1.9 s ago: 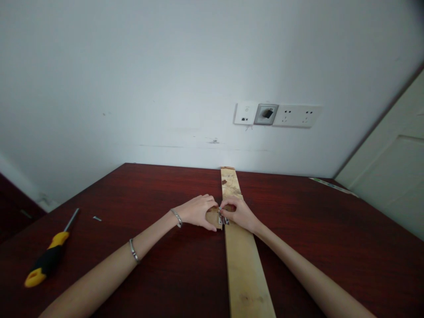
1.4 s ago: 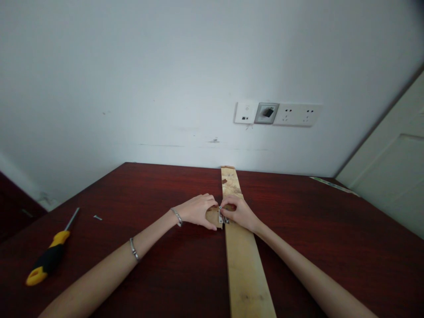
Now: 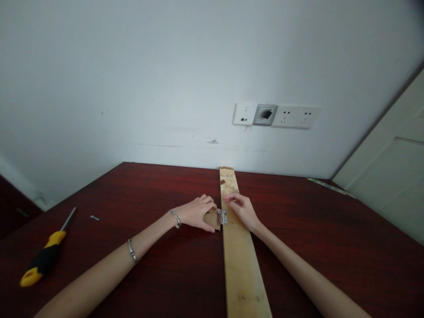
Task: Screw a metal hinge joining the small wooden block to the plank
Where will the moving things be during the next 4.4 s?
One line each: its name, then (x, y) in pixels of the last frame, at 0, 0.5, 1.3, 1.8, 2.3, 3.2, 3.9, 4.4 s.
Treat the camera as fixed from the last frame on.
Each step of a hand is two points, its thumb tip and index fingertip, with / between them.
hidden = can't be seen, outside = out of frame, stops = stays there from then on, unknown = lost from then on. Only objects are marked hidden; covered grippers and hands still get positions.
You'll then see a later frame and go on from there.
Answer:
small silver screw: (95, 217) (95, 217) (95, 217) (95, 217) (125, 202) (183, 172) (218, 188) (222, 192)
left hand: (213, 235)/(217, 211) (214, 231)/(217, 208) (106, 208)/(110, 207) (87, 221)/(92, 222) (97, 220)/(97, 224) (181, 170)/(181, 170) (215, 185)/(215, 185) (219, 188)/(220, 188)
right hand: (231, 204)/(224, 201) (230, 202)/(225, 201) (231, 204)/(226, 202) (230, 204)/(226, 203) (230, 204)/(227, 203) (229, 203)/(225, 203) (227, 193)/(222, 187) (223, 196)/(220, 191)

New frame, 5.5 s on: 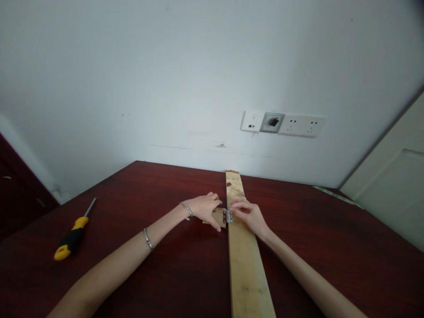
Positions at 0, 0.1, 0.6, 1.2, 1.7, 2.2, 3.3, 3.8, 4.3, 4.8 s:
small silver screw: (229, 210) (229, 210) (225, 211) (225, 216) stops
left hand: (219, 232)/(223, 208) (219, 235)/(224, 209) (220, 231)/(220, 211) (223, 232)/(219, 211) (223, 230)/(218, 211) (223, 230)/(218, 211) (222, 231)/(220, 211) (221, 232)/(221, 209) (188, 180)/(187, 180) (102, 205)/(89, 208)
right hand: (231, 209)/(231, 210) (231, 209)/(231, 210) (227, 210)/(226, 211) (225, 214)/(224, 214) (225, 216)/(224, 216) (226, 218)/(225, 218) (234, 207)/(230, 207) (237, 204)/(234, 204) stops

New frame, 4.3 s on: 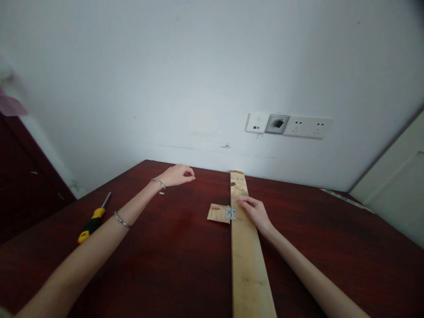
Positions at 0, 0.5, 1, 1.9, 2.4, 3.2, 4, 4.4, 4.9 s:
yellow and black screwdriver: (95, 220) (95, 220) (93, 223) (200, 174) (226, 171) (261, 157) (243, 169) (238, 172) (235, 175)
left hand: (194, 178)/(192, 178) (115, 198)/(105, 201) (106, 217)/(88, 223) (204, 166)/(200, 173) (224, 161)/(227, 166) (212, 213)/(214, 206) (221, 228)/(224, 207) stops
right hand: (240, 201)/(237, 202) (240, 201)/(237, 202) (240, 203)/(237, 203) (230, 195)/(221, 186) (233, 183)/(224, 170) (261, 151)/(265, 139) (246, 161)/(247, 152) (239, 165)/(240, 156) (235, 168)/(237, 158)

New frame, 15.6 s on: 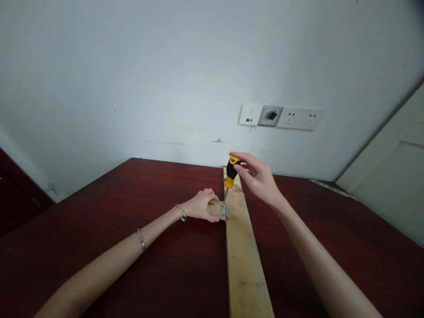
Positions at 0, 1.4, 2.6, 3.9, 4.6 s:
right hand: (236, 167)/(230, 155) (232, 169)/(229, 158) (233, 169)/(227, 157) (228, 176)/(229, 159) (232, 173)/(229, 161)

